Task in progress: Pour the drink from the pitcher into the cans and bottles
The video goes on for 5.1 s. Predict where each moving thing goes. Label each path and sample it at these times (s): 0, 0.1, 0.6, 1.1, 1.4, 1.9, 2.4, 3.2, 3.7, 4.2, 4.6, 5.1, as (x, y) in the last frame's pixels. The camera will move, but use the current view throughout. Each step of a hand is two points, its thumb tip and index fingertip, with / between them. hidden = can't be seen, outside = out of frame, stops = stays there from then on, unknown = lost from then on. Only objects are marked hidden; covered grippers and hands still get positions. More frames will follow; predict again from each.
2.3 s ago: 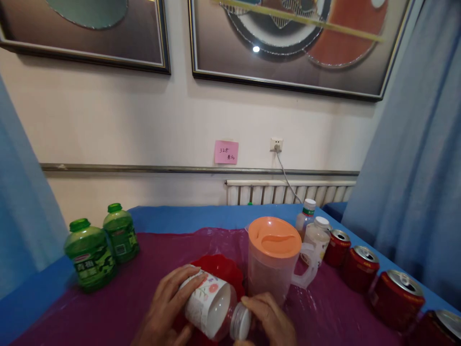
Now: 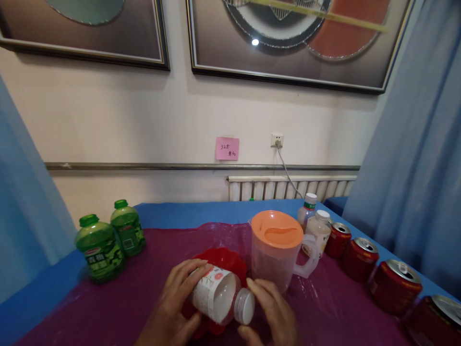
clear bottle with grapefruit-print label: (218, 295) (219, 296) (217, 294) (220, 297) (219, 296) (221, 298) (221, 297) (220, 297) (219, 295) (220, 294) (213, 280) (201, 270)
white bottle cap: (246, 307) (247, 309) (245, 309) (250, 311) (248, 310) (250, 311) (250, 310) (248, 312) (247, 308) (250, 307) (260, 302) (272, 338)
left hand: (203, 300)/(211, 270) (203, 300)/(211, 271) (200, 298)/(209, 270) (202, 300)/(213, 272) (203, 300)/(212, 271) (205, 302)/(213, 272) (205, 303)/(213, 272) (205, 302)/(212, 271) (206, 301)/(212, 270) (207, 302)/(214, 271) (206, 296)/(202, 262) (204, 286)/(198, 261)
right hand: (243, 331)/(250, 285) (241, 338)/(252, 284) (245, 332)/(244, 292) (244, 334)/(248, 290) (245, 330)/(248, 290) (245, 343)/(251, 293) (248, 341)/(250, 288) (246, 338)/(247, 292) (248, 327)/(246, 291) (249, 324)/(246, 299) (258, 310)/(255, 289) outside/(274, 339)

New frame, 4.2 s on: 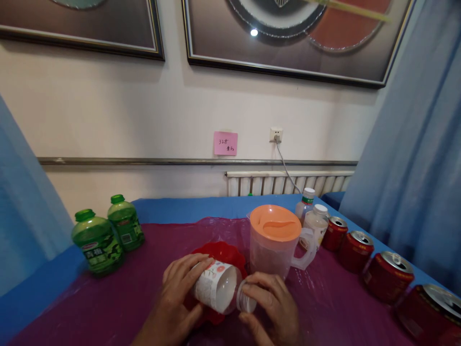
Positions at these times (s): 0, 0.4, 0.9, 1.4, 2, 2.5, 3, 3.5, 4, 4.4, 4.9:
clear bottle with grapefruit-print label: (218, 286) (212, 273) (199, 263) (204, 262) (205, 263) (206, 266) (207, 266) (208, 268) stops
white bottle cap: (248, 298) (257, 293) (269, 327) (272, 328) stops
clear pitcher with orange lid: (273, 246) (273, 246) (273, 246) (273, 246) (273, 246) (265, 230) (257, 218) (255, 217) (255, 220) stops
left hand: (206, 294)/(212, 265) (205, 289)/(201, 256) (202, 279)/(197, 255) (204, 280)/(198, 251) (202, 284)/(196, 255) (202, 288)/(199, 258) (202, 293)/(198, 259) (203, 296)/(199, 260) (203, 298)/(199, 262) stops
right hand: (247, 314)/(244, 291) (256, 300)/(253, 281) (274, 338)/(271, 328) (311, 280)/(321, 264) (296, 224)/(299, 239) (268, 189)/(290, 200) (245, 182)/(275, 186) (237, 184)/(267, 187) (234, 189)/(265, 187) (232, 189)/(262, 189) (229, 192)/(262, 189)

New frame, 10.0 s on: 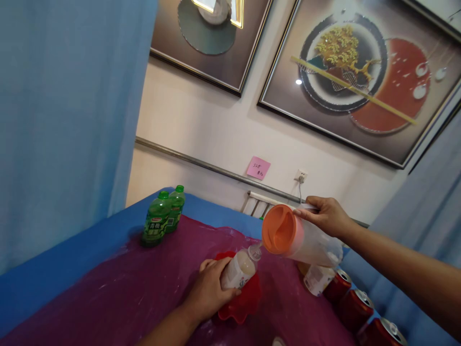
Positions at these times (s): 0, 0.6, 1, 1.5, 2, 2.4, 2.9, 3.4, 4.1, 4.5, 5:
clear bottle with grapefruit-print label: (240, 269) (240, 269) (241, 270) (241, 271) (240, 268) (238, 263) (240, 265) (243, 272) (246, 277) (240, 282) (239, 277)
white bottle cap: (279, 342) (279, 342) (279, 342) (279, 342) (279, 342) (279, 342) (279, 342) outside (282, 284) (280, 267) (279, 271)
clear pitcher with orange lid: (300, 239) (300, 239) (300, 240) (298, 247) (292, 254) (287, 256) (294, 249) stops
left hand: (233, 294)/(235, 262) (234, 294)/(236, 262) (234, 295)/(236, 262) (234, 295)/(236, 263) (236, 289)/(235, 258) (239, 279)/(236, 255) (240, 283)/(234, 255) (240, 290)/(235, 259) (249, 295)/(245, 263) (232, 289)/(239, 268) (234, 282)/(239, 285)
right hand: (293, 211)/(315, 217) (294, 211)/(316, 217) (294, 211)/(316, 217) (295, 219)/(316, 226) (311, 226)/(318, 244) (314, 248)/(312, 265) (313, 305)/(311, 300) outside/(271, 327) (280, 293)/(274, 263) (269, 277)/(269, 241) (263, 288)/(272, 242)

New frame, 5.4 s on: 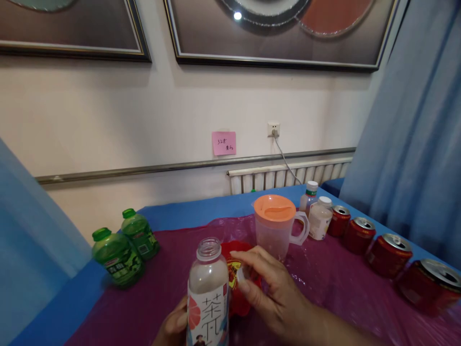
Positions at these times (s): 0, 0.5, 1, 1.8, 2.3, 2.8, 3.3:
clear bottle with grapefruit-print label: (208, 300) (224, 291) (229, 275) (233, 278) (234, 280) (236, 280) (227, 274)
white bottle cap: (241, 277) (256, 247) (241, 240) (243, 254) (245, 259) (253, 261) (235, 248)
left hand: (204, 318)/(222, 295) (212, 314)/(226, 273) (232, 299)/(223, 263) (237, 303)/(228, 265) (235, 306)/(229, 266) (237, 308)/(230, 267) (230, 296)/(219, 262)
right hand: (240, 286)/(229, 259) (256, 249)/(261, 242) (244, 246)/(253, 243) (248, 262)/(249, 250) (250, 270)/(247, 251) (260, 270)/(252, 238) (267, 276)/(257, 255)

